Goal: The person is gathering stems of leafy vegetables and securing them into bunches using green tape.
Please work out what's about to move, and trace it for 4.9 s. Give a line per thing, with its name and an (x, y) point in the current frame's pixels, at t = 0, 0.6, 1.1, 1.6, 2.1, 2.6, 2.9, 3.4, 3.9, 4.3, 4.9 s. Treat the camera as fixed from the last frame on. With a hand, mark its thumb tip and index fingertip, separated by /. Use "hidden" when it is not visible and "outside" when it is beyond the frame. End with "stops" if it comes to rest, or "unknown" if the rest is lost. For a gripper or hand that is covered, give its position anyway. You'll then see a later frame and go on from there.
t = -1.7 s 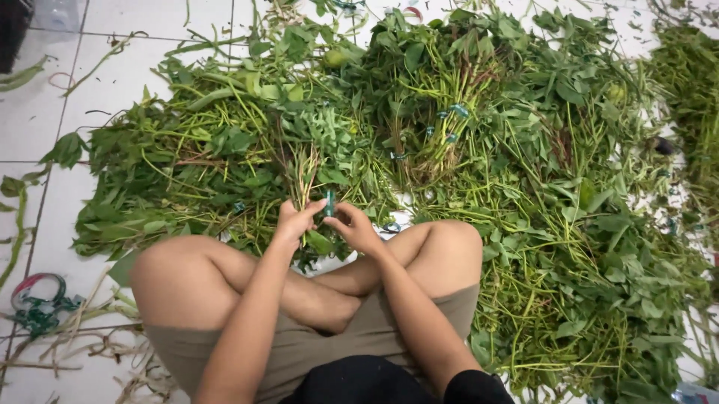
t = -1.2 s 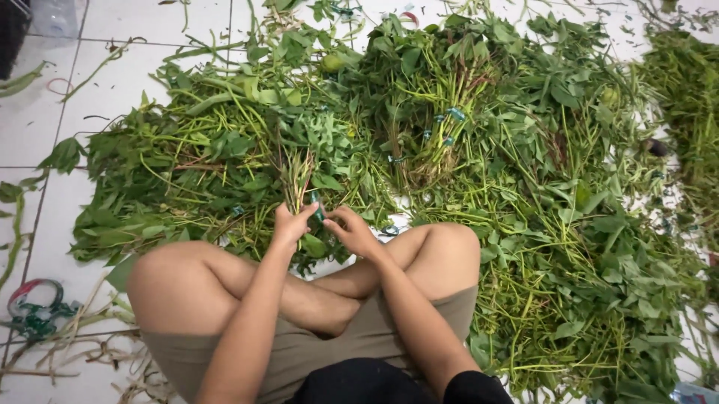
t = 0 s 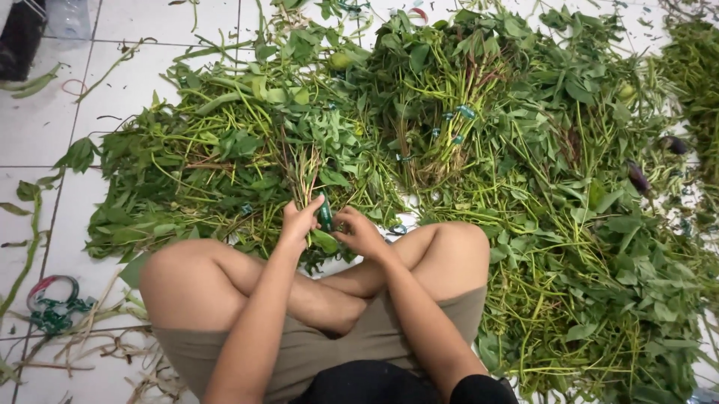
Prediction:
bunch of leafy stems: (302, 164) (308, 167) (298, 167) (296, 166) (304, 166) (308, 168) (309, 169) (313, 169) stops
left hand: (321, 197)/(312, 206) (333, 203)/(317, 208) (324, 196)/(310, 205) (321, 199)/(308, 205) (327, 203)/(313, 205) (333, 210)/(318, 204) (331, 211)/(317, 202) (329, 211)/(316, 208) (332, 216)/(321, 209) (338, 226)/(323, 211) (335, 223)/(320, 212)
right hand: (333, 236)/(334, 229) (331, 219)/(335, 216) (327, 230)/(333, 215) (327, 230)/(331, 216) (327, 223)/(330, 217) (329, 219)/(330, 213) (331, 220)/(330, 214) (331, 225)/(340, 207) (334, 215)/(336, 203) (335, 214)/(334, 207) (335, 211)/(333, 212)

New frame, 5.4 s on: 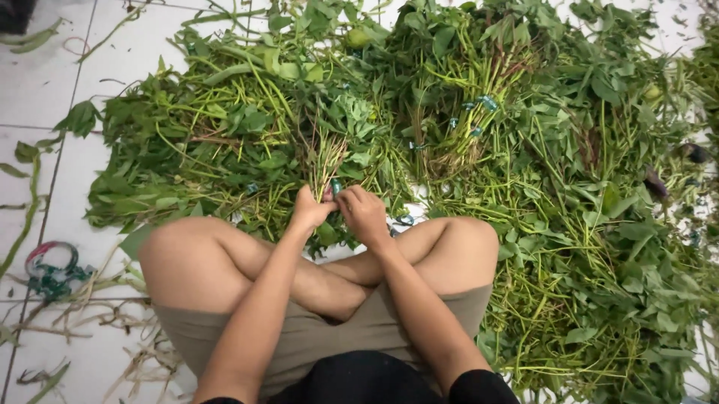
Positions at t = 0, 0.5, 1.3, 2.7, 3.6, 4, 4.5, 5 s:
bunch of leafy stems: (324, 153) (326, 152) (332, 152) (346, 169) (356, 164) stops
green tape roll: (334, 191) (340, 188) (339, 190) (341, 221) (346, 214) (347, 214) (349, 217) (345, 222)
left hand: (338, 207)/(330, 196) (340, 199)/(329, 192) (337, 204)/(329, 194) (332, 214)/(330, 192) (343, 210)/(337, 210) (348, 208)/(336, 207) (338, 202)/(334, 192) (333, 194)/(334, 198)
right hand: (337, 197)/(340, 198) (355, 188)/(354, 189) (342, 197)/(351, 195) (343, 212)/(346, 208) (341, 203)/(347, 199) (348, 199)/(349, 201) (355, 200)/(353, 193) (354, 199)/(345, 195)

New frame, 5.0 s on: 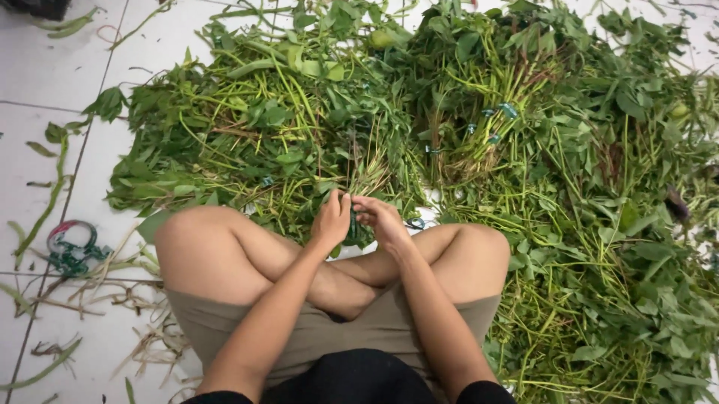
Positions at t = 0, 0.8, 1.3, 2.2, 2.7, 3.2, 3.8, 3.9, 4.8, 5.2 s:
bunch of leafy stems: (366, 168) (360, 162) (383, 162) (361, 162) (364, 151) (348, 147) (345, 150) (346, 150) (347, 161) (355, 167)
green tape roll: (353, 222) (351, 201) (353, 193) (333, 197) (329, 191) (311, 177) (338, 174) (354, 174) (358, 208) (356, 221)
left hand: (343, 195)/(343, 198) (340, 175)/(335, 181) (362, 190)/(339, 173) (351, 210)/(347, 209) (349, 210)/(327, 195) (332, 204)/(316, 196) (335, 198)/(347, 213) (344, 198)/(352, 208) (331, 185)/(335, 205) (360, 212)/(342, 205)
right hand: (363, 200)/(354, 196) (360, 208)/(356, 199) (365, 209)/(359, 204) (336, 195)/(346, 179) (331, 182)/(340, 176) (317, 167)/(319, 156) (337, 174)/(344, 160) (359, 173)/(366, 161) (369, 214)/(367, 209) (389, 217)/(392, 215)

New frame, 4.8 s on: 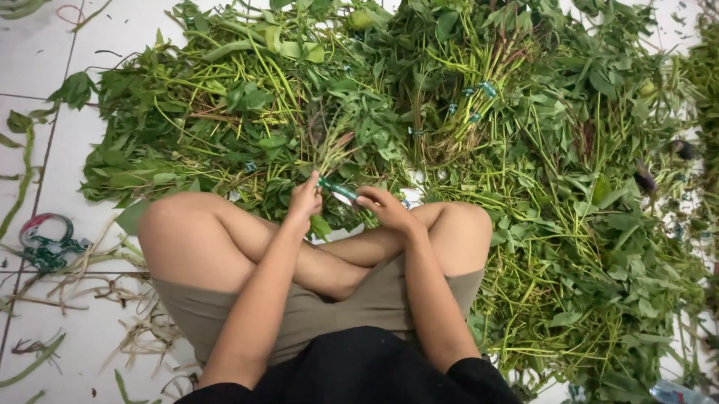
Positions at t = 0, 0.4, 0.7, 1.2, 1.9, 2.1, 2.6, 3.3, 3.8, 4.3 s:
bunch of leafy stems: (330, 146) (339, 152) (343, 151) stops
green tape roll: (344, 194) (342, 207) stops
scissors: (390, 208) (390, 208) (384, 208) (379, 210) (392, 196) (398, 184) (392, 178) (348, 193) (361, 200) (344, 201)
left hand: (316, 171)/(320, 192) (345, 199)/(327, 192) (345, 199)/(326, 191) (347, 198)/(317, 178) (347, 201)/(316, 178) (348, 202)/(317, 178) (347, 202)/(318, 180) (345, 201)/(318, 183) (346, 202)/(319, 177) (345, 205)/(324, 178)
right hand: (355, 200)/(353, 195) (375, 203)/(378, 201) (405, 196)/(403, 199) (403, 196)/(402, 200) (413, 184)/(423, 184) (422, 176)/(440, 183) (440, 151)/(413, 179) (363, 195)/(370, 191) (388, 206)/(390, 197) (376, 202)/(381, 190)

